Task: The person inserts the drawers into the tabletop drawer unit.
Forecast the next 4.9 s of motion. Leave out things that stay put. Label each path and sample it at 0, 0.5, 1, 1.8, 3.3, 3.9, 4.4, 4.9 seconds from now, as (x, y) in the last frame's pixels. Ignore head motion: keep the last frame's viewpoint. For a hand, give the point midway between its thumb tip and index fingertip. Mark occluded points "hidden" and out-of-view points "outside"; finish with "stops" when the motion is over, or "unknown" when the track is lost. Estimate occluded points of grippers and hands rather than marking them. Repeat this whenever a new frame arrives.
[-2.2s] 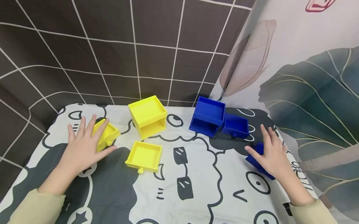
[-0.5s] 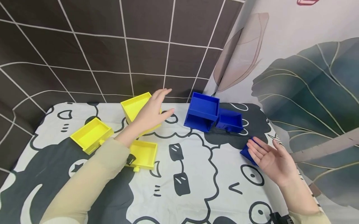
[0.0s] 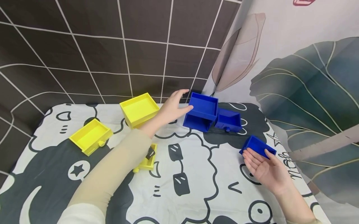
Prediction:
blue drawer with knob: (259, 149) (259, 149) (259, 149) (259, 152) (253, 143) (236, 137) (219, 133) (206, 129)
right hand: (260, 150) (257, 160) (258, 163) (257, 160) (254, 153) (239, 147) (222, 143) (209, 139)

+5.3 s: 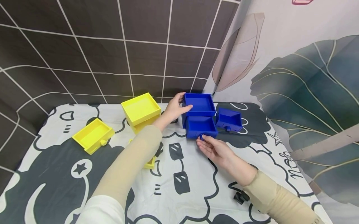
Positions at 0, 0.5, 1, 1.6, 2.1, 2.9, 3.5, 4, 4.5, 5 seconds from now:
blue drawer with knob: (201, 127) (201, 126) (200, 124) (200, 122) (199, 119) stops
right hand: (205, 137) (205, 136) (203, 133) (203, 128) (202, 122) (201, 120) (214, 125) (227, 131) (233, 132) (232, 128)

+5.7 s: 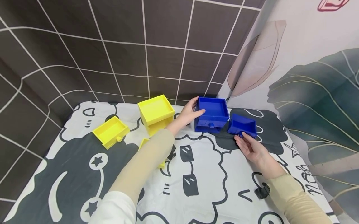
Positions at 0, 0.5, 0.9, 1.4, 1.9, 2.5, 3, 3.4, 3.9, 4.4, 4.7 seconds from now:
blue drawer with knob: (242, 126) (242, 127) (240, 134) (236, 141) (225, 144) (214, 140) (211, 137) (211, 137) (211, 136) (211, 135) (210, 133)
right hand: (244, 134) (243, 135) (243, 142) (239, 152) (228, 155) (218, 150) (214, 146) (213, 146) (214, 144) (212, 142) (212, 139)

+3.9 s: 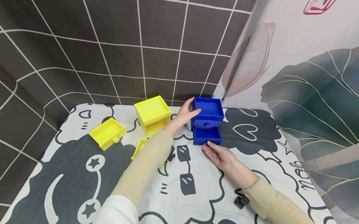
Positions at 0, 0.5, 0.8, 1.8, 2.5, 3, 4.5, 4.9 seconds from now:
blue drawer with knob: (207, 135) (207, 134) (206, 133) (205, 129) (205, 128) (209, 127) stops
right hand: (210, 143) (208, 141) (208, 138) (207, 130) (207, 131) (210, 131) (180, 104) (174, 104)

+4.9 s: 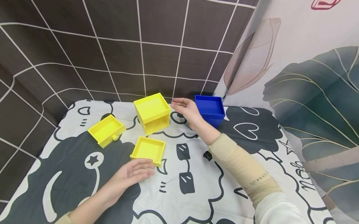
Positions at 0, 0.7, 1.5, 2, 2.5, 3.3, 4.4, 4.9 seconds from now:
yellow drawer with knob: (149, 151) (149, 151) (149, 151) (149, 151) (147, 150) (145, 146) (153, 135) (154, 130)
left hand: (152, 167) (146, 172) (151, 167) (151, 166) (151, 166) (149, 161) (156, 147) (158, 141)
right hand: (174, 102) (170, 98) (161, 97) (162, 97) (168, 97) (173, 99) stops

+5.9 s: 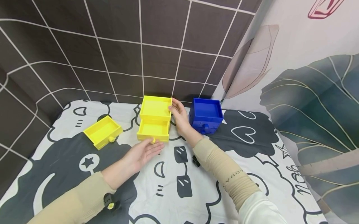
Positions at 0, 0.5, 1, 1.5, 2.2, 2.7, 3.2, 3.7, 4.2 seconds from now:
yellow drawer with knob: (154, 129) (155, 126) (155, 122) stops
left hand: (158, 140) (159, 131) (160, 124) (160, 124) (143, 132) (132, 139) (123, 142) (117, 141) (113, 137)

